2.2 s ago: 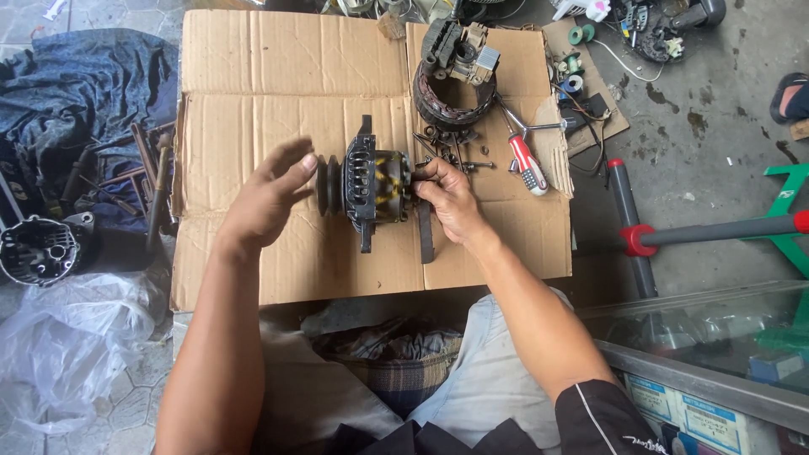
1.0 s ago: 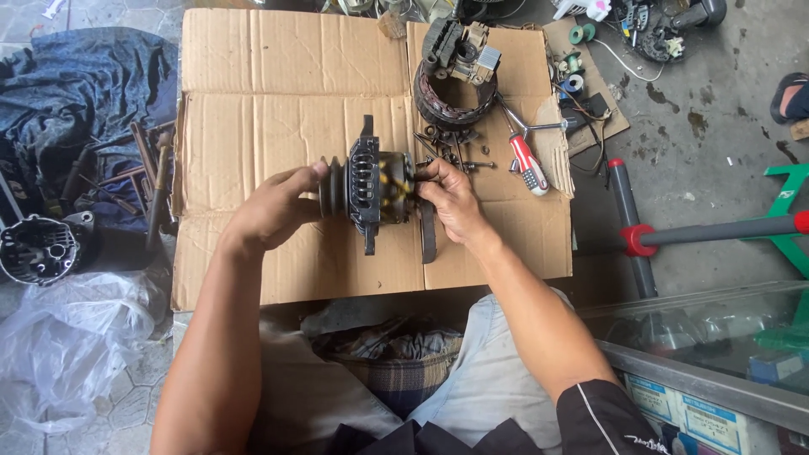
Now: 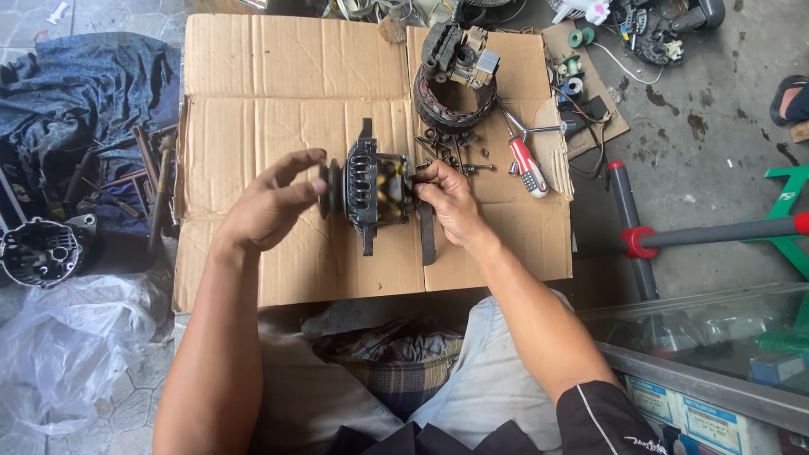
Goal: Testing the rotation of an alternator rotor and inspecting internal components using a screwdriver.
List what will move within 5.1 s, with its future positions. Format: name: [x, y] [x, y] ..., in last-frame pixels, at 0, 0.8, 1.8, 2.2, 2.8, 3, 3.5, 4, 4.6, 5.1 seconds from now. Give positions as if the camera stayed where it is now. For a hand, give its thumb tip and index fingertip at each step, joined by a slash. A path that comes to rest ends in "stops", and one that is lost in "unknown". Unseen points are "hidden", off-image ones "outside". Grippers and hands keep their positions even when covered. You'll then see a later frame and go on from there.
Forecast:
dark sandpaper strip: [427, 226] [428, 225] [427, 200] [412, 221] [402, 233] [401, 235] [392, 235] [395, 226] [396, 227] [391, 231]
left hand: [326, 179]/[321, 155] [341, 186]/[332, 164] [339, 188]/[322, 148] [333, 151]/[324, 154] stops
right hand: [415, 184]/[419, 182] [416, 183]/[420, 181] [459, 151]/[459, 142] [419, 186]/[417, 179] [412, 202]/[417, 194] [408, 195]/[412, 192] [402, 206]/[407, 203] [403, 197]/[411, 196] [412, 195]/[418, 196] [403, 209]/[410, 206]

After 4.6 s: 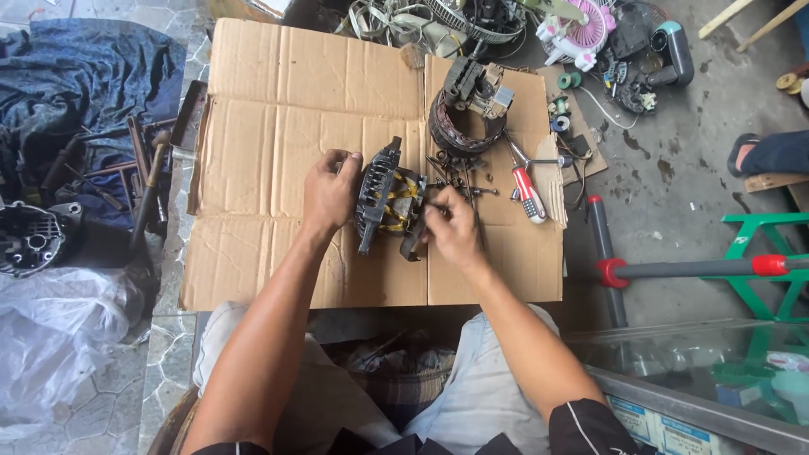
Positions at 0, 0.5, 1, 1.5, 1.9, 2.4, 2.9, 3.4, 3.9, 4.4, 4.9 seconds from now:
right hand: [431, 207]/[436, 208] [422, 219]/[429, 217] [430, 199]/[434, 206] [444, 196]/[442, 192] [437, 207]/[437, 192] [428, 218]/[432, 206] [428, 215]/[430, 210] [430, 210]/[437, 211] [429, 206]/[435, 207] [423, 215]/[428, 215] [426, 201]/[430, 204]

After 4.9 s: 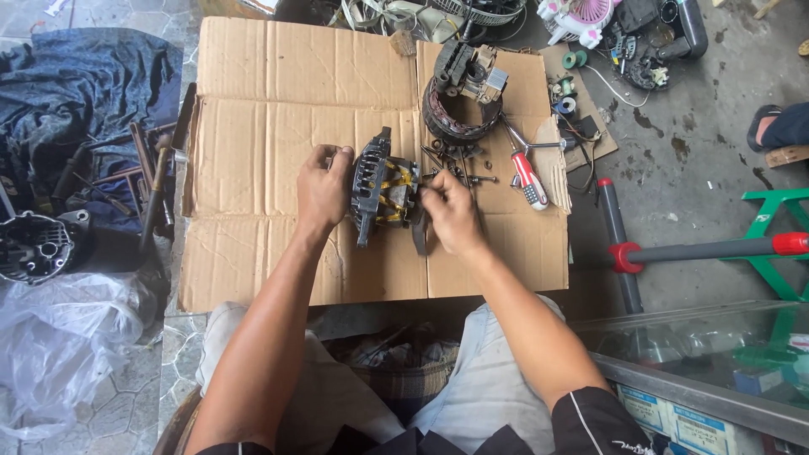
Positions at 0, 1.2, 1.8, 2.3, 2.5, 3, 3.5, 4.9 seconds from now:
right hand: [421, 194]/[425, 197] [431, 199]/[426, 192] [421, 208]/[424, 204] [422, 200]/[427, 199] [427, 203]/[434, 201] [423, 212]/[428, 207] [422, 208]/[432, 207] [422, 193]/[430, 195]

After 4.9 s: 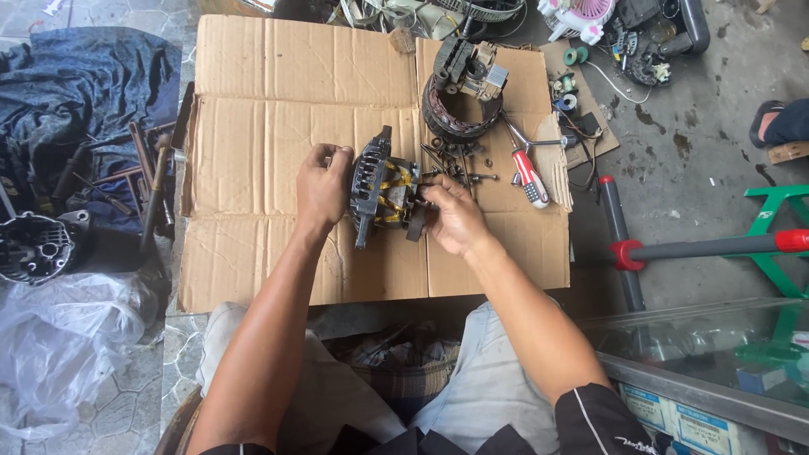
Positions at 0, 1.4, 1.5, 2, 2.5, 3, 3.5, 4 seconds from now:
right hand: [424, 192]/[432, 193] [425, 211]/[432, 206] [422, 208]/[430, 204] [425, 195]/[431, 191] [424, 192]/[432, 194] [423, 205]/[431, 201] [422, 212]/[428, 204] [426, 197]/[434, 194]

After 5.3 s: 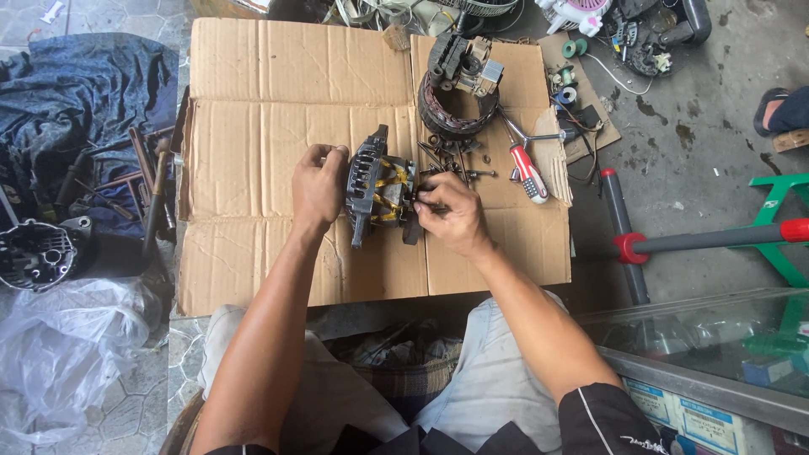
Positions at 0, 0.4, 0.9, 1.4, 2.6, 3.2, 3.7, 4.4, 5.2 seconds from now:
left hand: [347, 150]/[346, 154] [348, 150]/[346, 155] [348, 149]/[346, 155] [347, 149]/[346, 154] [347, 148]/[347, 153] [348, 149]/[346, 154] [347, 149]/[345, 154] [349, 168]/[343, 144] [357, 150]/[350, 153]
right hand: [417, 204]/[421, 201] [418, 207]/[424, 203] [416, 208]/[421, 202] [416, 196]/[424, 194] [416, 200]/[423, 196] [420, 200]/[427, 197] [413, 210]/[419, 203] [430, 184]/[434, 187] [417, 208]/[419, 199]

